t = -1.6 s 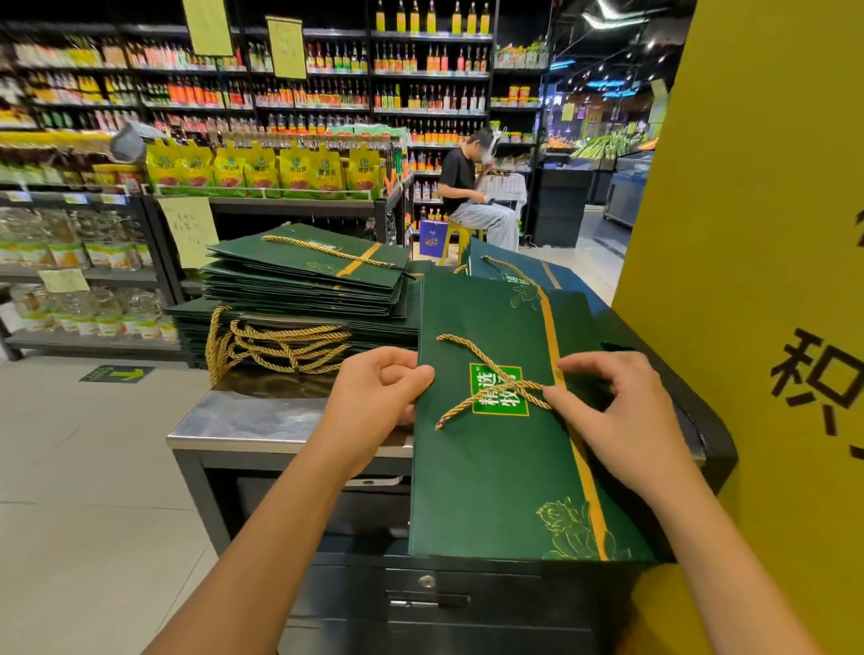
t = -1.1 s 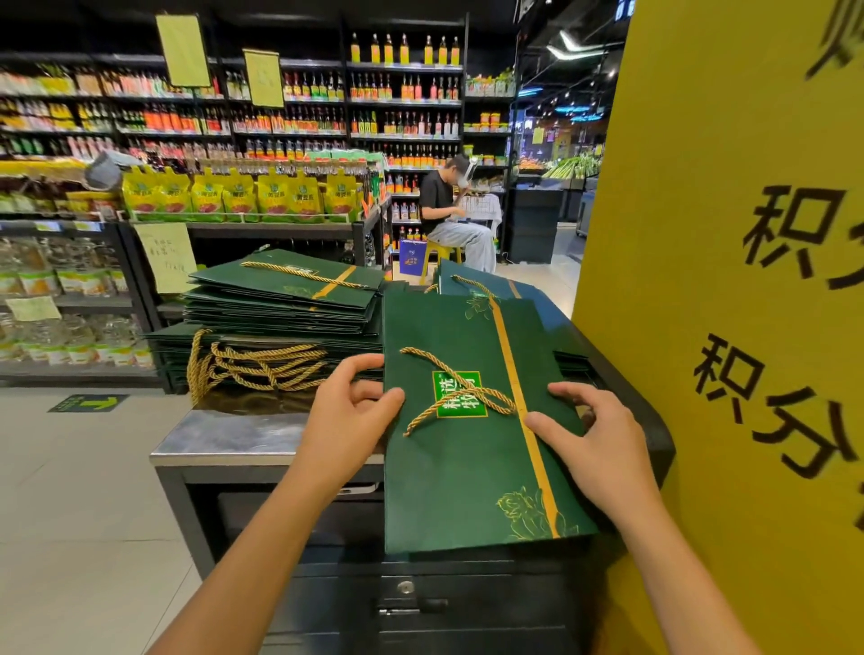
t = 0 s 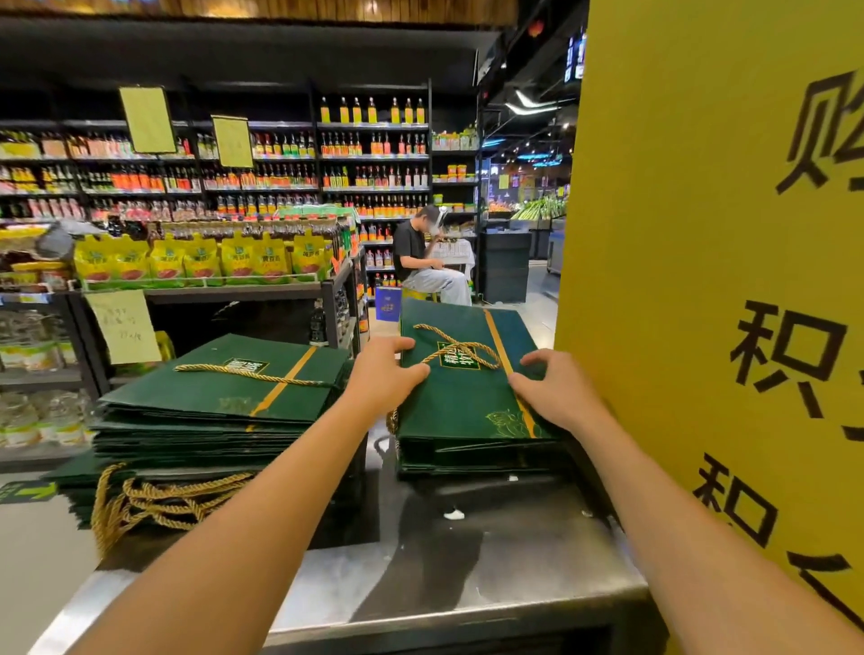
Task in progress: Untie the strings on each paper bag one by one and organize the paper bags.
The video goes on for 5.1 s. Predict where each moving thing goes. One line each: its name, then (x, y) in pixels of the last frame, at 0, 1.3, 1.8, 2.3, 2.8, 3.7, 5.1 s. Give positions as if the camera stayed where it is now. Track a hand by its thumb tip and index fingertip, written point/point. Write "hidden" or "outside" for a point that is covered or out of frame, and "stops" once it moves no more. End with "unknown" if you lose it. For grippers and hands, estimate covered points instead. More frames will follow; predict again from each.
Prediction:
green paper gift bag with gold rope handles: (236, 378) (236, 378) (236, 378) (230, 384) (254, 376) (440, 472) (461, 565)
left hand: (428, 364)/(413, 338) (460, 397)/(451, 371) (351, 353)/(346, 357) (137, 390)/(85, 431) (143, 409)/(117, 407) (340, 492)/(325, 449) (350, 575)/(335, 530)
right hand: (507, 373)/(519, 357) (463, 394)/(477, 374) (407, 362)/(415, 375) (273, 402)/(323, 425) (300, 413)/(336, 406) (539, 539)/(553, 498) (392, 498)/(398, 473)

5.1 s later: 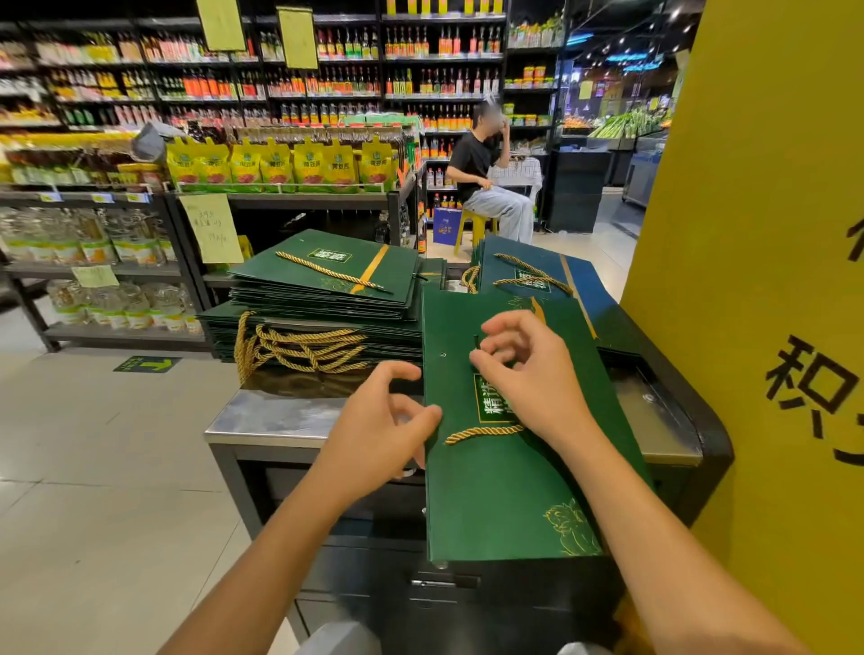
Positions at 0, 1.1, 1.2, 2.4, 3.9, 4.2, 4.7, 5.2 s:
green paper gift bag with gold rope handles: (527, 419) (536, 428) (533, 429) (554, 435) (554, 430) (552, 427) (534, 420) (508, 386)
left hand: (438, 407)/(426, 374) (426, 363)/(425, 346) (426, 365)/(424, 345) (448, 372)/(451, 339) (433, 356)/(436, 354) (410, 344)/(413, 345) (437, 377)/(425, 324) (416, 356)/(413, 330)
right hand: (474, 355)/(481, 335) (456, 356)/(454, 350) (459, 357)/(453, 350) (467, 355)/(451, 348) (481, 365)/(450, 332) (481, 362)/(456, 333) (466, 358)/(448, 335) (572, 373)/(596, 399)

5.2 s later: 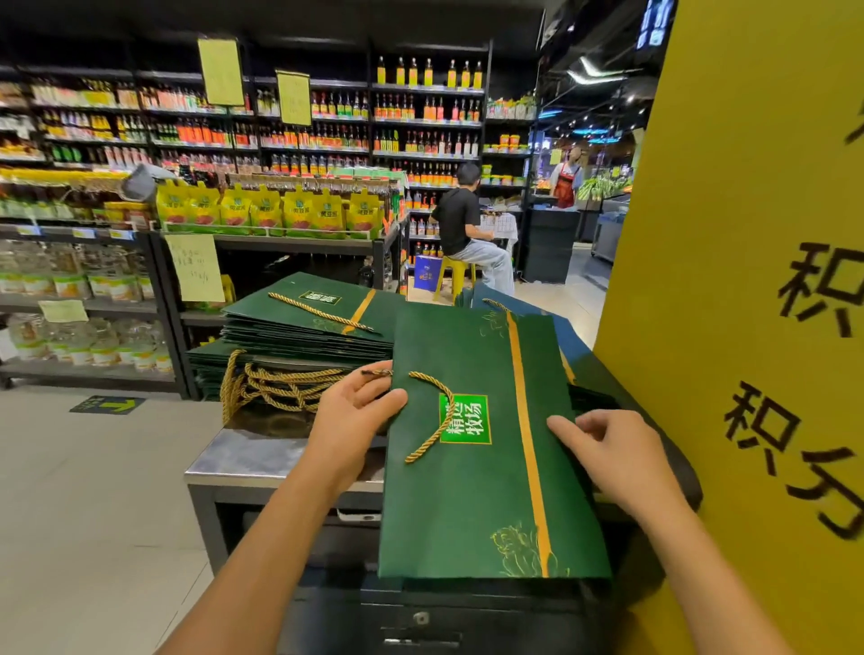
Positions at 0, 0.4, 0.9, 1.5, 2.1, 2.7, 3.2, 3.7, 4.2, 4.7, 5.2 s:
green paper gift bag with gold rope handles: (489, 429) (493, 377) (534, 257) (519, 434) (520, 465) (509, 462) (512, 465) (510, 468) (512, 457) (519, 441) (567, 277)
left hand: (403, 397)/(400, 373) (396, 333)/(404, 352) (378, 257)/(402, 262) (435, 399)/(435, 385) (438, 422)/(431, 409) (438, 422)/(440, 411) (435, 421)/(438, 412) (435, 416)/(440, 406) (428, 411)/(436, 406) (431, 398)/(435, 420) (425, 293)/(435, 304)
right hand: (550, 415)/(573, 441) (571, 357)/(568, 386) (661, 270)/(625, 295) (581, 408)/(589, 393) (425, 394)/(448, 409) (509, 386)/(513, 399) (457, 473)/(454, 438) (509, 418)/(502, 415) (524, 430)/(534, 407) (593, 419)/(603, 447) (703, 288)/(675, 296)

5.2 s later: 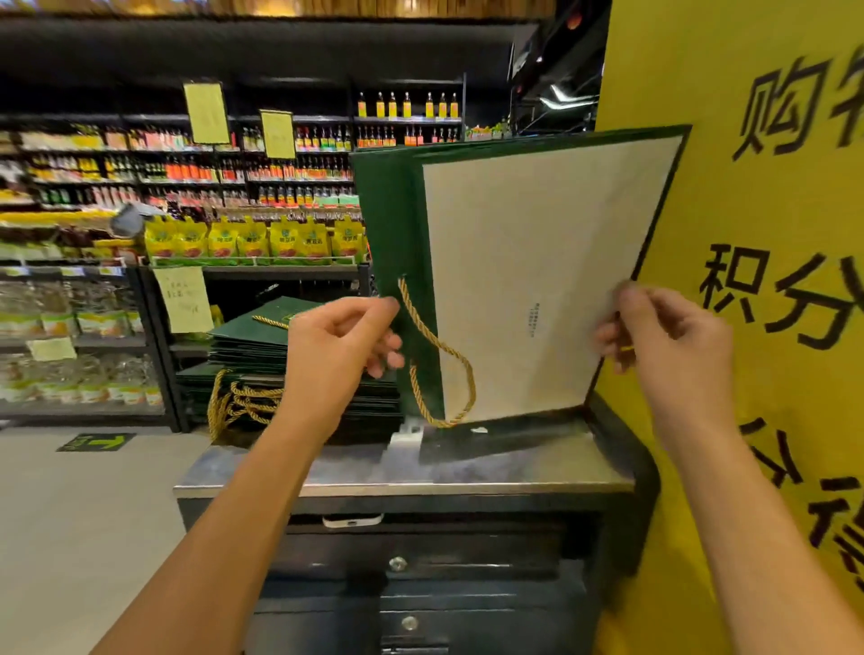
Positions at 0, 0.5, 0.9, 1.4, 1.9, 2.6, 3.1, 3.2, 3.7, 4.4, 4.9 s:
green paper gift bag with gold rope handles: (513, 284) (487, 389) (488, 450) (469, 459) (464, 458) (458, 464) (465, 460) (467, 457) (467, 426) (502, 297) (498, 324)
left hand: (390, 304)/(400, 313) (394, 360)/(387, 353) (411, 418)/(413, 419) (407, 429)/(408, 430) (406, 429)/(413, 440) (405, 429)/(415, 437) (395, 422)/(409, 429) (393, 419)/(408, 428) (391, 401)/(386, 373) (441, 295)/(453, 281) (464, 306)/(452, 300)
right hand: (628, 286)/(607, 296) (562, 379)/(570, 349) (536, 422)/(559, 389) (428, 419)/(428, 419) (459, 407)/(459, 402) (483, 405)/(483, 401) (501, 434)/(505, 417) (513, 440)/(521, 419) (536, 430)/(545, 402) (546, 322)/(556, 308) (524, 341)/(536, 334)

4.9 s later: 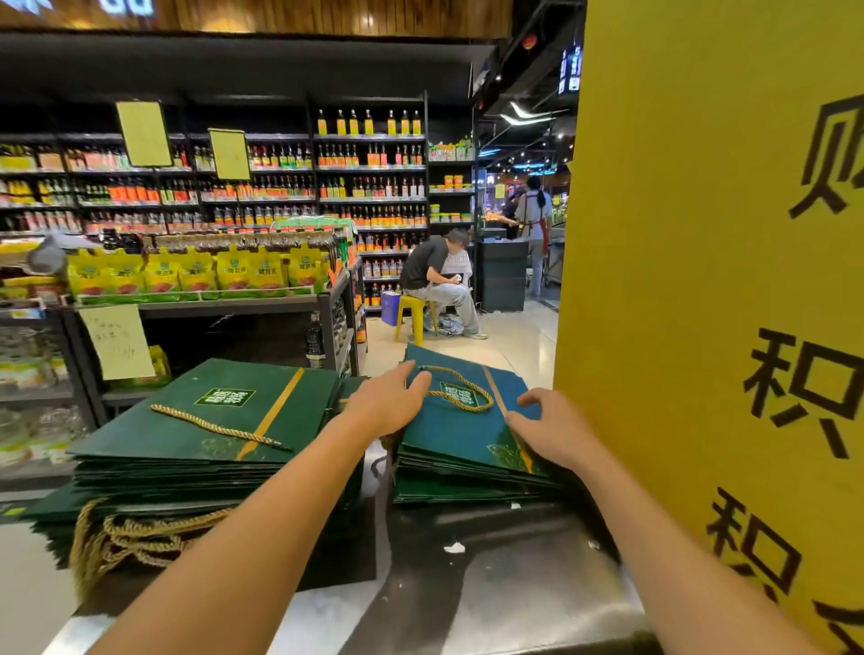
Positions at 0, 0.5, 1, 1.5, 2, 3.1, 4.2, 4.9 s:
green paper gift bag with gold rope handles: (216, 412) (216, 412) (216, 412) (216, 412) (229, 417) (347, 419) (424, 498) (426, 520)
left hand: (430, 371)/(415, 359) (460, 410)/(456, 386) (461, 420)/(455, 395) (420, 378)/(416, 368) (136, 412)/(102, 422) (197, 518)/(181, 489) (329, 537)/(314, 501) (330, 537)/(317, 502)
right hand: (504, 410)/(517, 395) (471, 416)/(486, 390) (469, 424)/(485, 397) (463, 406)/(461, 390) (289, 429)/(326, 446) (383, 492)/(399, 449) (515, 616)/(514, 575) outside

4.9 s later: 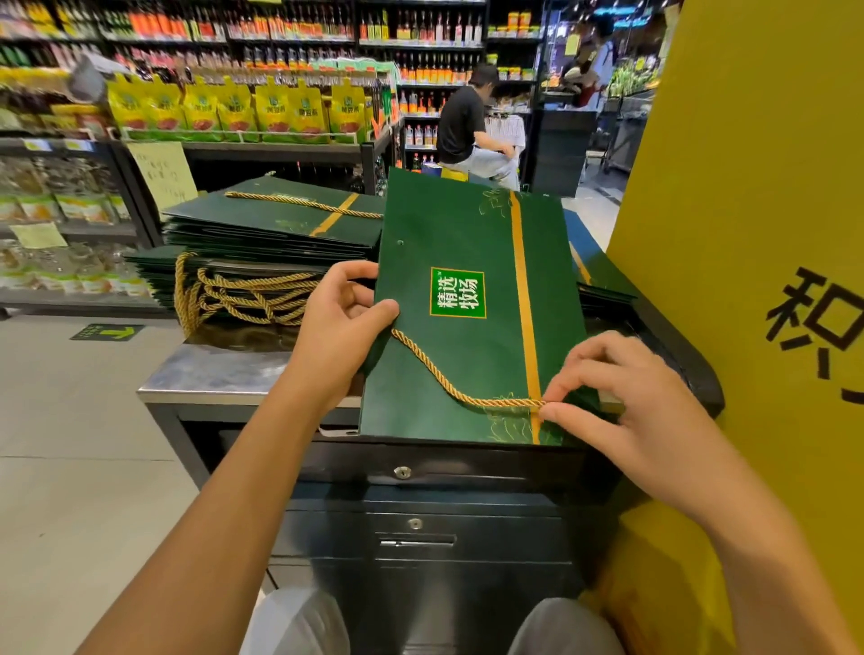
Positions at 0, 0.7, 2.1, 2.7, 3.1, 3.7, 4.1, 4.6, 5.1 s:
green paper gift bag with gold rope handles: (479, 304) (486, 411) (490, 419) (498, 415) (508, 415) (497, 417) (493, 423) (438, 339) (466, 79)
left hand: (394, 302)/(383, 273) (409, 345)/(406, 327) (430, 298)/(429, 298) (441, 311)/(451, 304) (417, 308)/(422, 303) (426, 329)/(416, 281) (430, 341)/(437, 326) (328, 280)/(342, 274) (283, 62)/(282, 84)
right hand: (543, 411)/(542, 409) (466, 305)/(467, 294) (469, 316)/(430, 277) (464, 317)/(446, 298) (470, 320)/(456, 299) (460, 319)/(438, 288) (447, 332)/(438, 315) (544, 286)/(556, 286) (620, 100)/(603, 127)

